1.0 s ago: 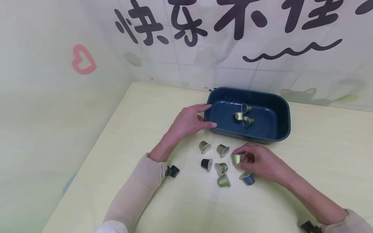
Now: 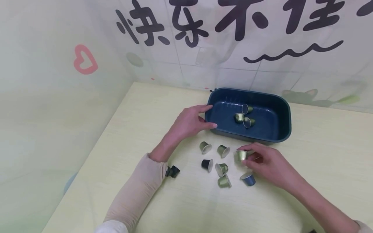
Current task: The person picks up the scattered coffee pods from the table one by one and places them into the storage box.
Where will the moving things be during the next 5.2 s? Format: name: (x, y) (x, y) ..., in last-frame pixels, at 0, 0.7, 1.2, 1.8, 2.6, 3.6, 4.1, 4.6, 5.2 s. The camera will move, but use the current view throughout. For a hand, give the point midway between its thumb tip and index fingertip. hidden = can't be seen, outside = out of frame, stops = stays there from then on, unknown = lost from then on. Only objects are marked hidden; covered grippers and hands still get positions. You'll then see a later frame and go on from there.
metallic green coffee pod: (242, 155) (244, 153) (246, 151) (248, 147) (252, 141) (260, 133) (261, 128) (259, 124) (254, 123)
right hand: (236, 157) (237, 156) (239, 152) (242, 148) (244, 141) (253, 132) (254, 128) (252, 125) (248, 124)

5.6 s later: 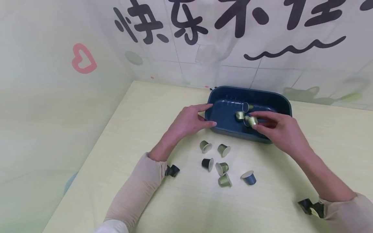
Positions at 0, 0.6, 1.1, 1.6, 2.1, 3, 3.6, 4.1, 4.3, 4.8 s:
metallic green coffee pod: (252, 121) (250, 118) (248, 117) (250, 116) (251, 115) (248, 117) (246, 116) (245, 117) (245, 118) (242, 118)
right hand: (246, 122) (245, 119) (242, 117) (243, 116) (244, 116) (241, 116) (238, 116) stops

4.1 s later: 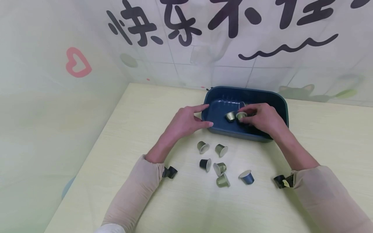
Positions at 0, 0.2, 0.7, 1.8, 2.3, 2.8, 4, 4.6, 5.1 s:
right hand: (234, 116) (233, 116) (234, 115) (237, 114) (239, 114) (243, 116) (251, 124) (254, 129) (253, 135)

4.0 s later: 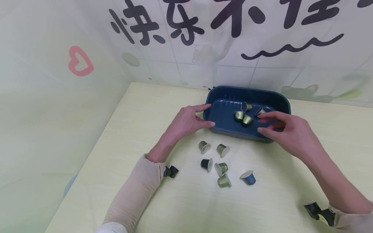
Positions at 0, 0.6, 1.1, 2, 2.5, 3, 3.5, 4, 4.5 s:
right hand: (253, 124) (256, 129) (255, 136) (254, 148) (253, 153) (250, 159) (246, 166) (244, 172) (241, 176)

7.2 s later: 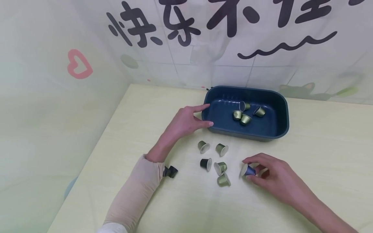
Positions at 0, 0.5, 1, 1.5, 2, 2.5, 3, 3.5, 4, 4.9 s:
blue coffee pod: (248, 170) (250, 166) (254, 161) (257, 154) (262, 144) (266, 134) (267, 129) (268, 121) (270, 115) (266, 106)
right hand: (240, 171) (242, 167) (244, 161) (247, 155) (253, 145) (258, 135) (259, 128) (260, 121) (261, 114) (259, 105)

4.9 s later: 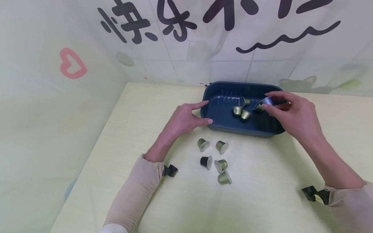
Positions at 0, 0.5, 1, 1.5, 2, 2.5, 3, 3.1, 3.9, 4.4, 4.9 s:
blue coffee pod: (266, 102) (261, 101) (256, 101) (254, 103) (250, 106) (250, 106) (246, 109) stops
right hand: (259, 101) (253, 99) (249, 99) (247, 102) (243, 107) (242, 107) (239, 108) (238, 108) (239, 109) (239, 107) (244, 102)

